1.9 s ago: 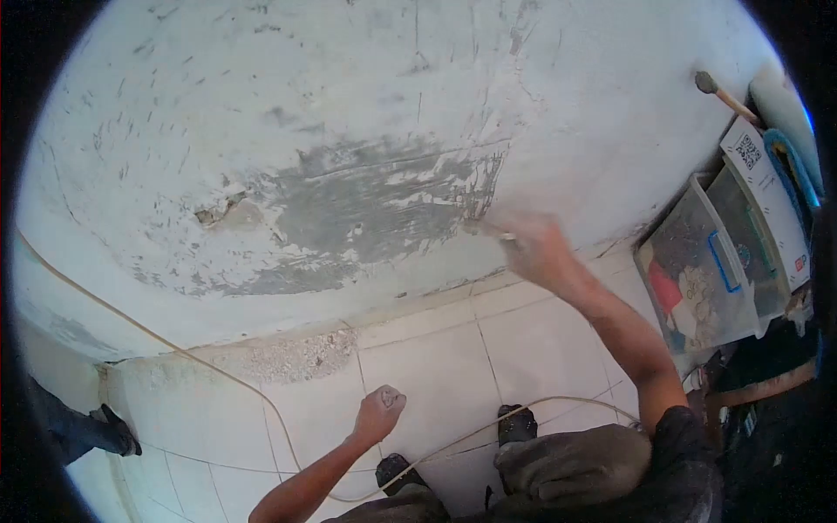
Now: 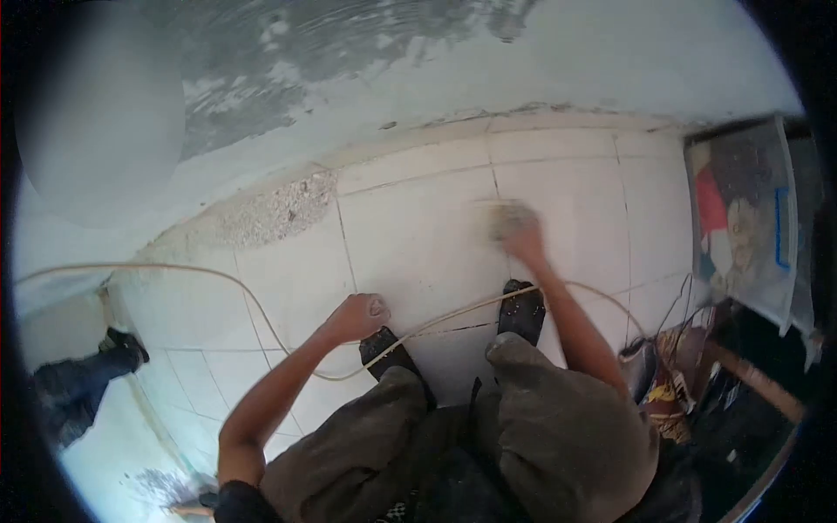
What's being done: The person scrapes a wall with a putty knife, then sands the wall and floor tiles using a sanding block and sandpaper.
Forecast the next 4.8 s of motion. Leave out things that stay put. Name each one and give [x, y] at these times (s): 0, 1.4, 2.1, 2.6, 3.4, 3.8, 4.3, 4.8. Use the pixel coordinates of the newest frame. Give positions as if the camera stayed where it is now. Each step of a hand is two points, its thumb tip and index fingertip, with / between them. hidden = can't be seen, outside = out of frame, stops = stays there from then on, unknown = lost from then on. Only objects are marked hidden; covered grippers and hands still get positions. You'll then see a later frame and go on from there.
flat cream scraper blade: [497, 222] [481, 170] [602, 356] [525, 275] [454, 371] [419, 347] [436, 358] [448, 399]
rolled-up sandpaper: [377, 309] [280, 221] [404, 307] [407, 228] [412, 207] hidden hidden hidden
long beige cable: [403, 339] [403, 339] [412, 305] [415, 223] [433, 221] [384, 212] [388, 181] [345, 227]
left hand: [391, 313]/[382, 313] [296, 214]/[301, 211] [409, 317]/[402, 312] [410, 238]/[392, 232] [404, 233]/[397, 222] [365, 228]/[362, 226] [372, 203]/[366, 200] [332, 248]/[329, 233]
right hand: [511, 229]/[513, 216] [476, 176]/[481, 154] [601, 352]/[611, 348] [529, 265]/[524, 264] [463, 369]/[463, 364] [419, 357]/[413, 337] [438, 364]/[431, 353] [455, 402]/[449, 397]

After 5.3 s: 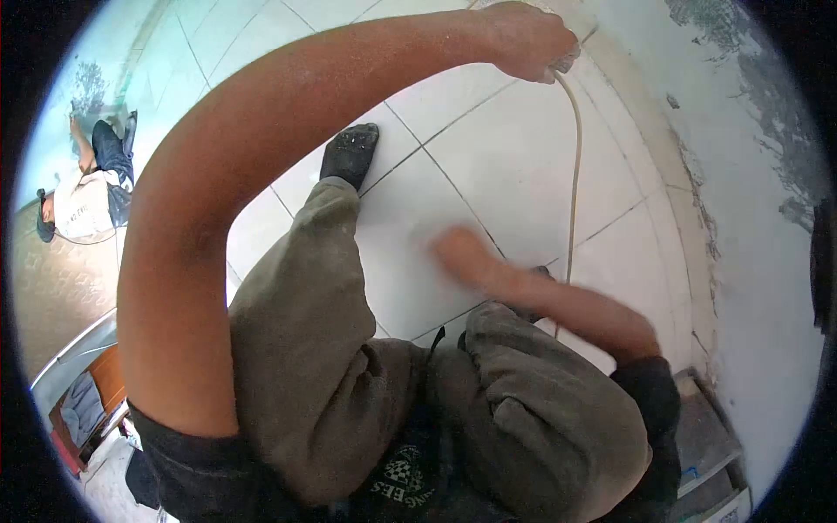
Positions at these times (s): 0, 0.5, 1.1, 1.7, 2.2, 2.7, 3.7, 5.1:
flat cream scraper blade: [429, 245] [441, 234] [499, 248] [585, 150] [469, 86] [460, 102] [566, 90] [712, 237]
rolled-up sandpaper: hidden hidden hidden hidden hidden hidden [708, 116] [543, 241]
long beige cable: [556, 73] [564, 77] [630, 81] [686, 146] [660, 103] [715, 115] [757, 148] [666, 313]
left hand: [550, 74]/[541, 56] [553, 71]/[545, 56] [597, 69]/[594, 57] [651, 88]/[646, 58] [612, 73]/[611, 65] [678, 105]/[679, 94] [699, 128]/[698, 108] [525, 248]/[534, 237]
right hand: [439, 252]/[432, 242] [443, 244]/[445, 243] [507, 250]/[508, 240] [576, 162]/[576, 149] [469, 76]/[470, 78] [451, 89]/[457, 92] [549, 90]/[559, 103] [718, 245]/[712, 235]

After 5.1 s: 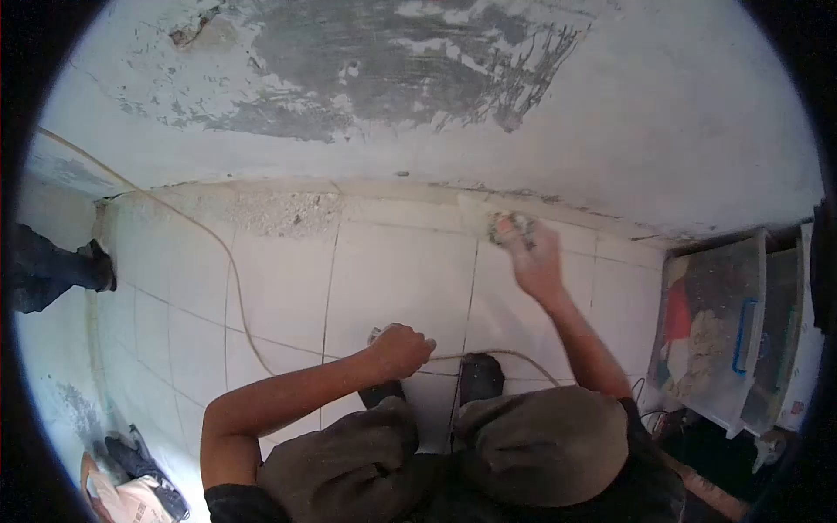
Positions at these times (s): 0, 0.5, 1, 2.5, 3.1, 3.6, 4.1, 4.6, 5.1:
flat cream scraper blade: [497, 222] [493, 160] [567, 199] [506, 205] [463, 165] [589, 197] [444, 147] [487, 180] [508, 172]
rolled-up sandpaper: [429, 345] [492, 319] [413, 281] [370, 272] [412, 299] [427, 308] [443, 318] [459, 327] [471, 316]
long beige cable: [434, 357] [417, 325] stops
left hand: [421, 362]/[423, 348] [482, 337]/[488, 320] [413, 298]/[412, 285] [389, 269]/[385, 264] [460, 301]/[451, 288] [501, 282]/[496, 260] [471, 374]/[472, 348] [464, 346]/[463, 328] [481, 324]/[476, 322]
right hand: [503, 224]/[501, 218] [491, 163]/[486, 148] [548, 186]/[554, 168] [501, 197]/[498, 166] [454, 169]/[449, 139] [582, 200]/[588, 182] [450, 158]/[443, 129] [475, 189]/[474, 164] [491, 176]/[493, 153]

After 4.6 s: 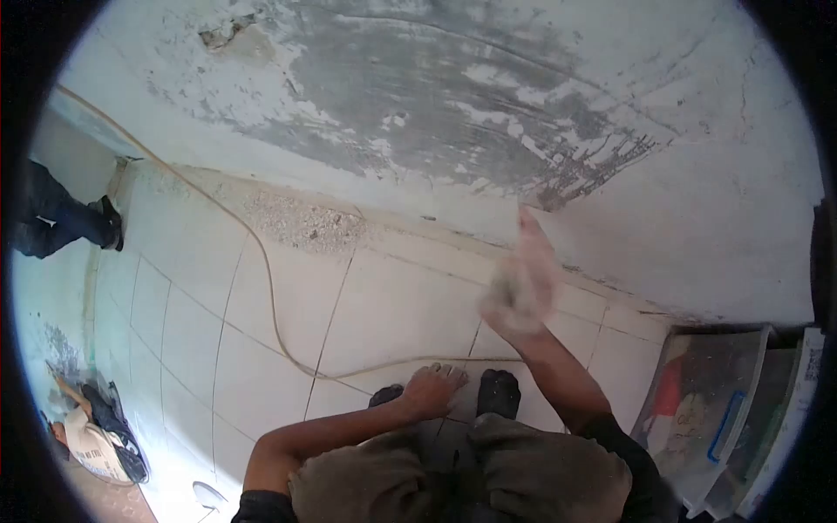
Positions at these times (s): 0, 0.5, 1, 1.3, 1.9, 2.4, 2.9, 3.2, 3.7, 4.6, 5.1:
flat cream scraper blade: [515, 268] [537, 261] [476, 258] [404, 240] [500, 284] [569, 262] [514, 252] [512, 243] [519, 238] [553, 217] [512, 235]
rolled-up sandpaper: [454, 374] [468, 372] [464, 375] [460, 373] [441, 365] [474, 333] [473, 263] [473, 248] [480, 236] [499, 224] [469, 236]
left hand: [456, 393]/[458, 375] [477, 382]/[472, 377] [479, 379]/[469, 372] [473, 378]/[463, 375] [465, 368]/[457, 372] [504, 338]/[497, 335] [507, 259]/[496, 253] [503, 241]/[488, 242] [510, 230]/[487, 239] [545, 203]/[529, 205] [499, 224]/[474, 241]
right hand: [501, 273]/[506, 249] [520, 261]/[528, 238] [450, 272]/[453, 220] [410, 258]/[393, 219] [495, 291]/[502, 268] [579, 271]/[582, 253] [542, 251]/[533, 261] [535, 236]/[528, 251] [545, 228]/[538, 245] [582, 203]/[579, 228] [540, 226]/[526, 239]

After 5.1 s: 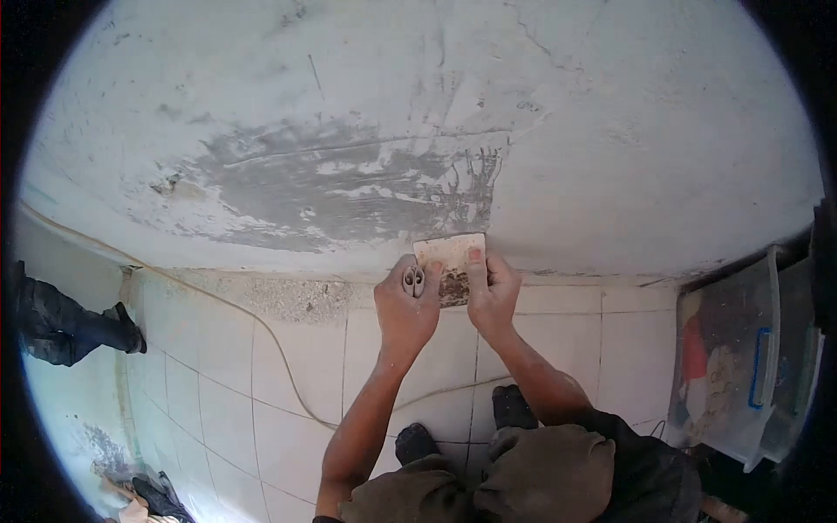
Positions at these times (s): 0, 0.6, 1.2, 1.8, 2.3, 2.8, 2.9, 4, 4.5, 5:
flat cream scraper blade: [451, 267] [461, 262] [457, 207] [461, 244] [465, 226] [461, 245] [464, 213] [468, 240] [469, 187] [480, 196]
rolled-up sandpaper: [413, 280] [425, 270] [389, 233] [413, 267] [404, 245] [409, 268] [400, 239] [414, 261] [388, 215] [404, 221]
left hand: [436, 262]/[420, 283] [444, 251]/[441, 261] [430, 190]/[428, 215] [455, 239]/[441, 244] [456, 209]/[448, 215] [457, 226]/[449, 226] [454, 205]/[445, 204] [465, 222]/[460, 225] [461, 173]/[453, 179] [466, 182]/[455, 187]
right hand: [473, 251]/[469, 266] [484, 243]/[485, 260] [491, 171]/[497, 194] [492, 224]/[488, 226] [497, 200]/[500, 196] [494, 215]/[499, 211] [502, 189]/[506, 187] [506, 213]/[509, 206] [518, 154]/[520, 153] [523, 168]/[518, 165]

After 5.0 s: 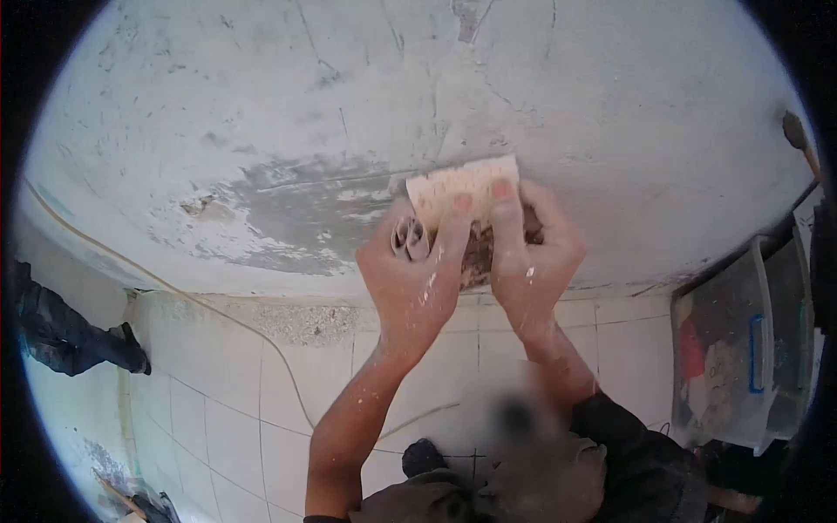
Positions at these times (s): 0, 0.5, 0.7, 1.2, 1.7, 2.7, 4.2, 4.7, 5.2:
flat cream scraper blade: [469, 216] [473, 242] [474, 205] [462, 256] [468, 253] [474, 225] [494, 202] [493, 206] [454, 286]
rolled-up sandpaper: [411, 238] [418, 267] [404, 223] [417, 275] [423, 274] [419, 244] [423, 211] [429, 221] [419, 296]
left hand: [458, 204]/[450, 210] [458, 226]/[452, 231] [466, 189]/[459, 195] [454, 247]/[445, 247] [462, 238]/[455, 241] [465, 209]/[457, 208] [495, 175]/[482, 177] [487, 177]/[477, 187] [451, 275]/[446, 270]
right hand: [502, 191]/[499, 189] [496, 213]/[498, 209] [509, 176]/[502, 180] [490, 231]/[492, 226] [494, 232]/[495, 230] [512, 195]/[506, 196] [536, 156]/[524, 162] [537, 160]/[531, 161] [480, 262]/[481, 260]

